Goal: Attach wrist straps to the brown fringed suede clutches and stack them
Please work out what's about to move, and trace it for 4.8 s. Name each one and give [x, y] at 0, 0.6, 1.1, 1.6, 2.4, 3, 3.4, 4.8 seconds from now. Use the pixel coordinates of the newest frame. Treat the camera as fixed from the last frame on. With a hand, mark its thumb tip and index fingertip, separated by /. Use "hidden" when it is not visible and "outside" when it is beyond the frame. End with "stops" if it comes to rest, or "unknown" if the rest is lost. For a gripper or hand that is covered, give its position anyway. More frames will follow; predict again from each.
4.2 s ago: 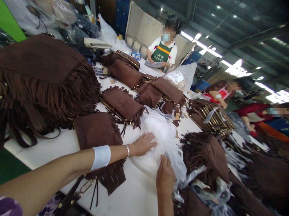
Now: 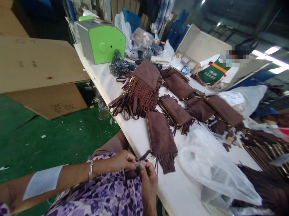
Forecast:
small clear plastic sleeve: [140, 164] [147, 163] [152, 163] [138, 162] [132, 154] [140, 151] [141, 152] [143, 153]

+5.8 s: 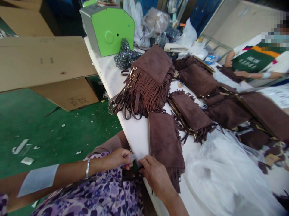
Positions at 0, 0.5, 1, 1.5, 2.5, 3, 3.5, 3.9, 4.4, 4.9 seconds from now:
brown fringed suede clutch with wrist strap: [165, 142] [163, 143] [159, 142] [160, 143] [160, 144] [160, 144] [162, 146] stops
small clear plastic sleeve: [133, 157] [130, 156] [125, 149] [126, 152] [128, 160] [135, 165] [130, 172] [128, 173] [131, 174] [135, 174]
left hand: [135, 161]/[131, 164] [134, 158]/[131, 160] [124, 151]/[123, 153] [123, 155]/[123, 156] [128, 163]/[126, 168] [141, 167]/[135, 171] [146, 164]/[139, 169] [145, 161]/[139, 169] [139, 163]/[139, 160] [144, 156]/[141, 160]
right hand: [144, 170]/[140, 166] [139, 159]/[138, 162] [137, 154]/[136, 157] [136, 157]/[135, 159] [138, 162]/[131, 160] [152, 168]/[148, 164] [145, 172]/[142, 168] [142, 169]/[140, 171] [144, 166]/[142, 169] [146, 163]/[143, 166]

